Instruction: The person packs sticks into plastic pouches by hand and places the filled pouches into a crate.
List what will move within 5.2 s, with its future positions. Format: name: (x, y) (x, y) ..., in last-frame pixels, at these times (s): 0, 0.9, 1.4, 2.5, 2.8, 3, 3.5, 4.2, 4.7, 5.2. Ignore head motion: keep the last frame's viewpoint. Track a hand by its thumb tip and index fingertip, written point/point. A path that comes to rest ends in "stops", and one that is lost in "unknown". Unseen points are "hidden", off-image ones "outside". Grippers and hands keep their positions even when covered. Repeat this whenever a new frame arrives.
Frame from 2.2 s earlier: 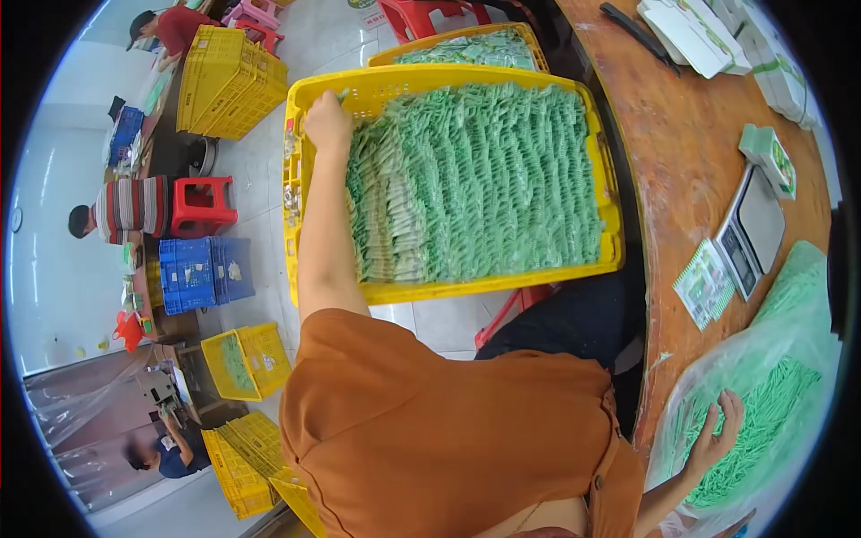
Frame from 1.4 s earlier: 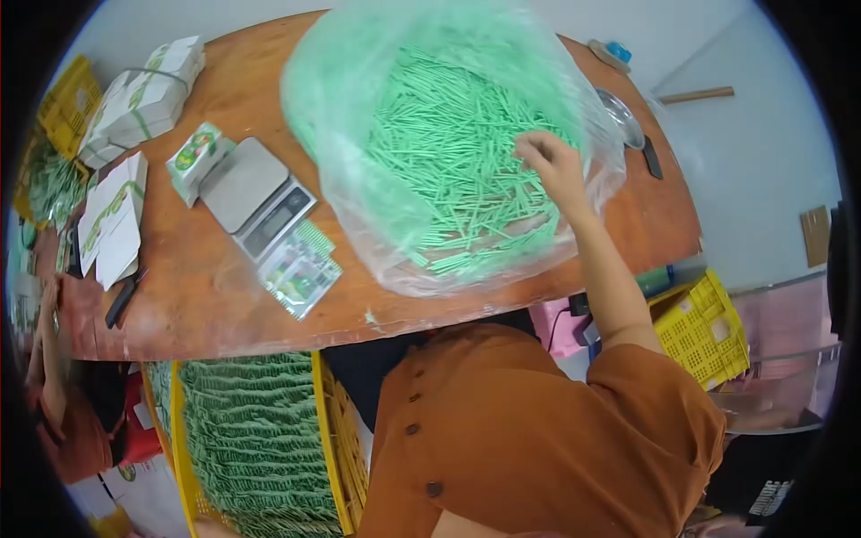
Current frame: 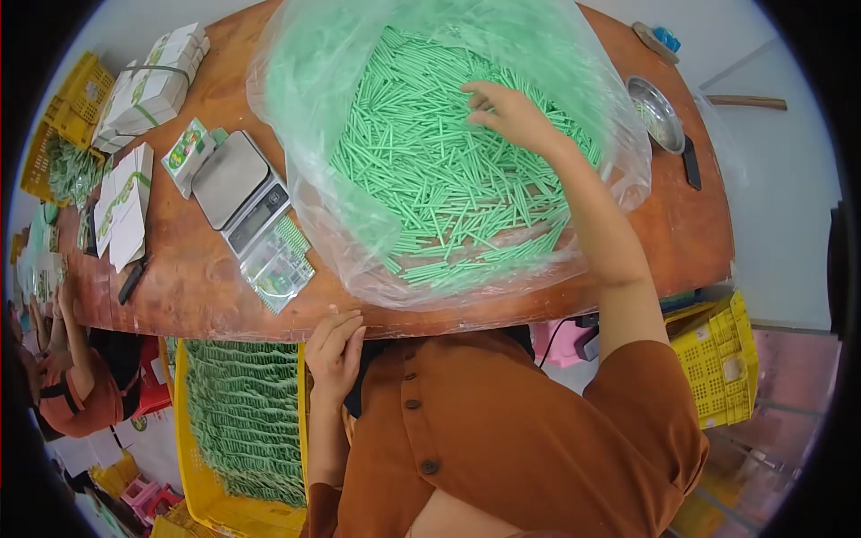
printed plastic pouch: (276, 273) (276, 273) (276, 273) (316, 316) (411, 264) (410, 294) (434, 290) (437, 266) (430, 246) (303, 293)
bunch of green sticks: hidden (452, 117) (460, 112) (482, 156) (496, 165) (522, 173) (500, 198) (483, 208) (424, 251) (289, 317)
left hand: (362, 327)/(359, 320) (362, 296)/(360, 291) (446, 107)/(409, 71) (311, 336)/(310, 330) (392, 289)/(383, 289) (400, 306)/(402, 289) (415, 313)/(421, 298) (432, 282)/(416, 280) (420, 266)/(411, 238) (287, 353)/(274, 344)
right hand: (470, 119)/(463, 95) (447, 118)/(452, 116) (449, 120)/(442, 109) (460, 155)/(458, 160) (480, 147)/(475, 168) (492, 165)/(488, 183) (476, 194)/(473, 207) (457, 202)/(424, 220) (439, 240)/(443, 227) (321, 293)/(298, 297)

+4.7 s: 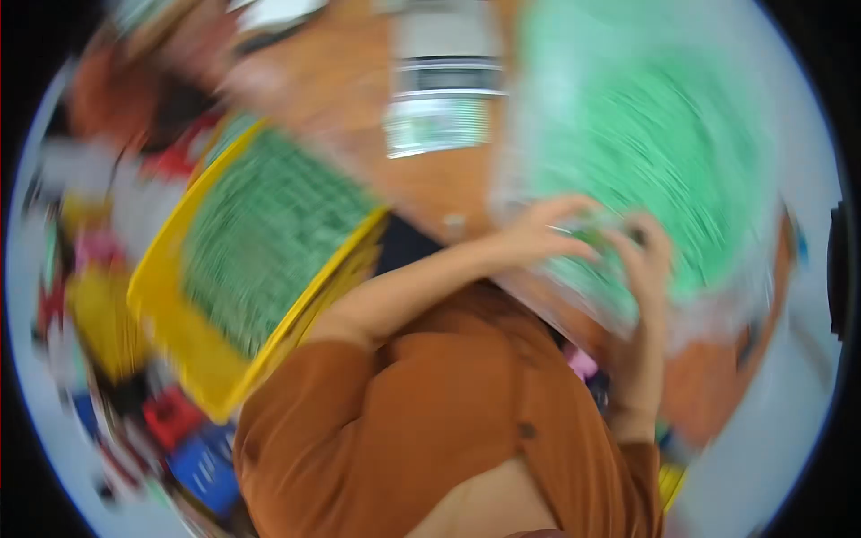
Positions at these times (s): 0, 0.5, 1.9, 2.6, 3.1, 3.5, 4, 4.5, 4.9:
printed plastic pouch: (595, 233) (438, 198) hidden hidden hidden hidden hidden hidden hidden
printed plastic pouch: hidden hidden (437, 126) (437, 126) (437, 126) (437, 126) (435, 224) (585, 233) (604, 227)
bunch of green sticks: (595, 233) (477, 182) hidden hidden hidden hidden hidden hidden hidden
bunch of green sticks: hidden hidden hidden (665, 171) (674, 169) (682, 175) (661, 179) (671, 196) (690, 223)
left hand: (584, 241)/(592, 214) (438, 212)/(440, 193) (178, 239)/(172, 243) (405, 211)/(411, 203) (636, 182)/(650, 143) (680, 134)/(685, 135) (420, 239)/(435, 213) (561, 225)/(563, 222) (596, 236)/(589, 217)
right hand: (613, 236)/(623, 229) (516, 189)/(503, 173) (641, 210)/(656, 218) (662, 178)/(669, 172) (661, 170)/(666, 167) (697, 171)/(692, 154) (640, 170)/(653, 162) (655, 181)/(651, 185) (682, 205)/(655, 203)

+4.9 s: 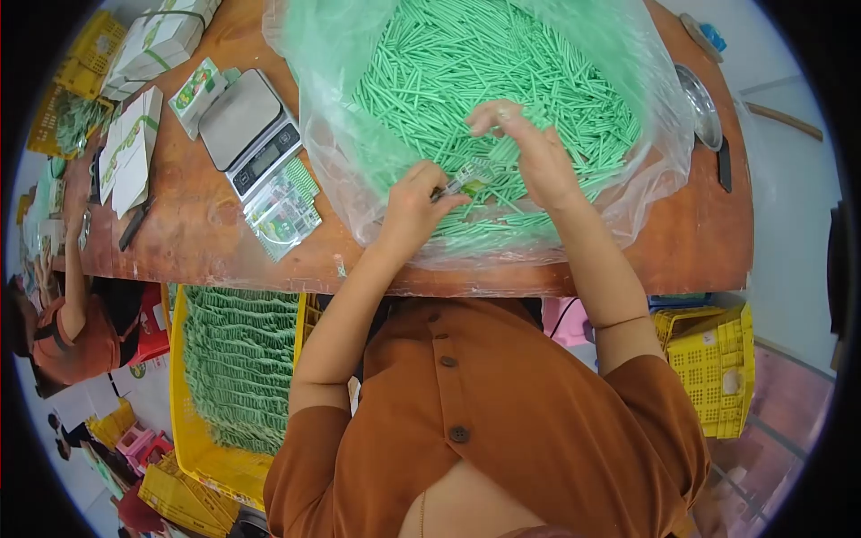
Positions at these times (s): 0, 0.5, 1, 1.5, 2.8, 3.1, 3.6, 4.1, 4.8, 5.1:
printed plastic pouch: (470, 180) (454, 177) (260, 356) hidden hidden hidden hidden hidden hidden hidden
printed plastic pouch: hidden hidden hidden hidden (268, 225) (268, 225) (268, 225) (333, 294) (436, 202) (436, 207)
bunch of green sticks: (530, 121) (455, 175) (250, 370) hidden hidden hidden hidden hidden hidden hidden
bunch of green sticks: hidden hidden hidden hidden (498, 56) (477, 81) (495, 70) (479, 110) (497, 150) (449, 168)
left hand: (464, 197)/(440, 188) (440, 179)/(441, 177) (250, 382)/(235, 367) (313, 456)/(318, 453) (360, 288)/(360, 280) (401, 134)/(367, 96) (437, 49)/(454, 40) (320, 313)/(317, 295) (424, 219)/(403, 217) (439, 214)/(419, 213)
right hand: (505, 112)/(478, 132) (478, 149)/(471, 130) (363, 269)/(325, 270) (426, 210)/(408, 198) (497, 65)/(503, 61) (468, 101)/(477, 91) (499, 65)/(495, 56) (455, 121)/(465, 112) (488, 113)/(468, 136) (422, 169)/(409, 168)

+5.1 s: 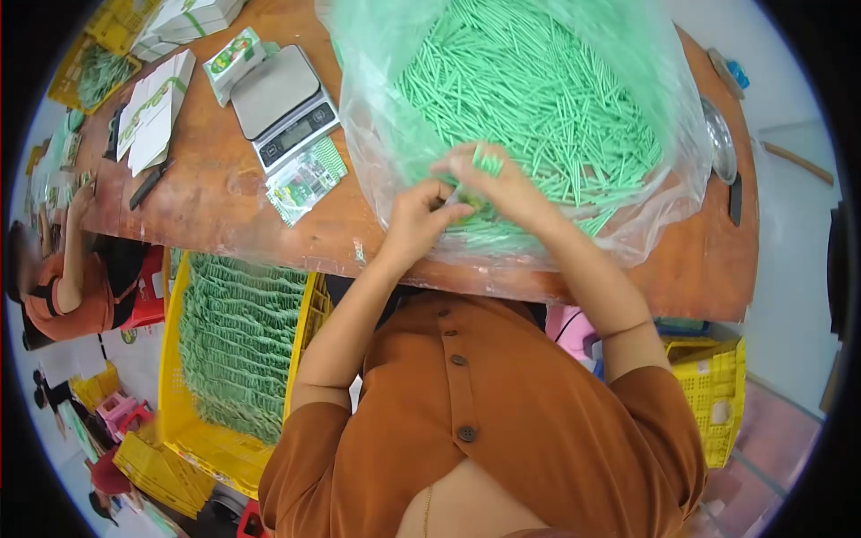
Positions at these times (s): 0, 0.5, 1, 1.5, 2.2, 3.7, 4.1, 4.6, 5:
printed plastic pouch: (467, 200) (430, 172) (206, 382) hidden hidden hidden hidden hidden hidden
printed plastic pouch: hidden hidden hidden (300, 186) (300, 186) (300, 186) (325, 223) (358, 268) (362, 260)
bunch of green sticks: (486, 164) (440, 169) (205, 385) hidden hidden hidden hidden hidden hidden
bunch of green sticks: hidden hidden hidden hidden hidden (589, 50) (536, 133) (509, 128) (490, 113)
left hand: (466, 209)/(446, 205) (429, 173)/(436, 152) (220, 399)/(205, 383) (273, 424)/(274, 429) (391, 227)/(392, 223) (506, 27)/(509, 24) (305, 122)/(298, 104) (350, 291)/(349, 268) (350, 274)/(352, 264)
right hand: (461, 161)/(445, 159) (467, 170)/(462, 149) (354, 287)/(328, 289) (569, 112)/(566, 98) (555, 108)/(560, 105) (555, 52)/(548, 54) (540, 133)/(544, 119) (515, 136)/(510, 115) (499, 117)/(501, 108)

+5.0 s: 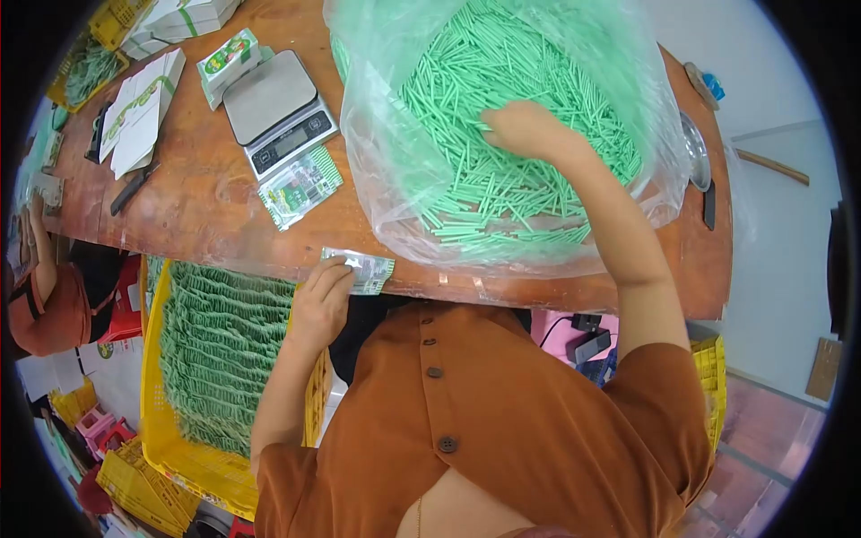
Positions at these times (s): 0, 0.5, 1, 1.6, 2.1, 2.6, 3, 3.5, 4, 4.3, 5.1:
printed plastic pouch: (359, 270) (496, 195) (482, 184) (196, 440) hidden hidden hidden hidden hidden hidden hidden
printed plastic pouch: hidden hidden hidden hidden (296, 191) (296, 191) (296, 191) (296, 191) (335, 264) (335, 266) (482, 205)
bunch of green sticks: (484, 128) (546, 156) (484, 183) (196, 441) hidden hidden hidden hidden hidden hidden hidden
bunch of green sticks: hidden hidden hidden hidden hidden (545, 135) (524, 106) (565, 81) (569, 124) (548, 162) (505, 178)
left hand: (347, 284)/(350, 274) (492, 212)/(471, 198) (469, 187)/(474, 182) (209, 439)/(197, 436) (255, 346)/(260, 345) (391, 270)/(387, 267) (432, 190)/(427, 171) (546, 51)/(522, 25) (351, 298)/(344, 268) (328, 282)/(337, 269) (482, 210)/(466, 203)
right hand: (494, 131)/(495, 123) (552, 116)/(536, 140) (499, 180)/(495, 169) (422, 221)/(399, 207) (570, 159)/(579, 137) (553, 147)/(557, 131) (524, 118)/(535, 111) (563, 73)/(551, 61) (544, 122)/(545, 123) (535, 163)/(536, 153) (489, 172)/(464, 166)

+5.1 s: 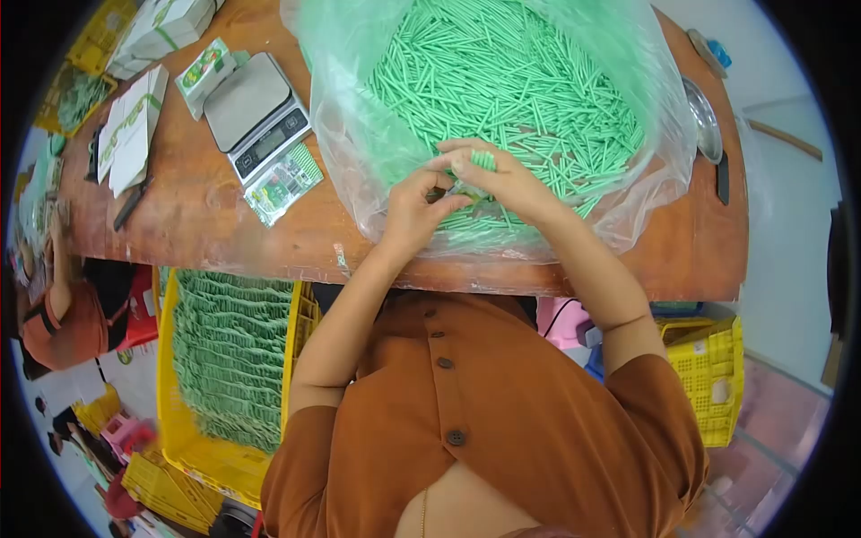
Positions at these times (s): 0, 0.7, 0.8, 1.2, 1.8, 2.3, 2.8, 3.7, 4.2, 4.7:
printed plastic pouch: (464, 190) (400, 144) (347, 211) (225, 434) hidden hidden hidden hidden hidden hidden
printed plastic pouch: hidden hidden hidden hidden (277, 190) (277, 190) (277, 190) (335, 271) (463, 193) (461, 185)
bunch of green sticks: (482, 160) (403, 142) (356, 202) (223, 436) hidden hidden hidden hidden hidden hidden
bunch of green sticks: hidden hidden hidden hidden hidden (479, 60) (499, 93) (503, 70) (513, 93) (473, 165)
left hand: (466, 195)/(448, 188) (396, 179)/(388, 135) (363, 245)/(353, 203) (235, 437)/(227, 432) (338, 266)/(337, 260) (347, 234)/(346, 227) (504, 86)/(466, 26) (327, 290)/(331, 273) (446, 208)/(427, 198) (463, 192)/(447, 185)
right hand: (461, 156)/(438, 151) (444, 149)/(415, 134) (383, 211)/(344, 216) (357, 287)/(337, 287) (500, 77)/(502, 69) (487, 66)/(497, 61) (483, 99)/(485, 82) (490, 67)/(484, 71) (486, 87)/(482, 102) (466, 149)/(447, 143)

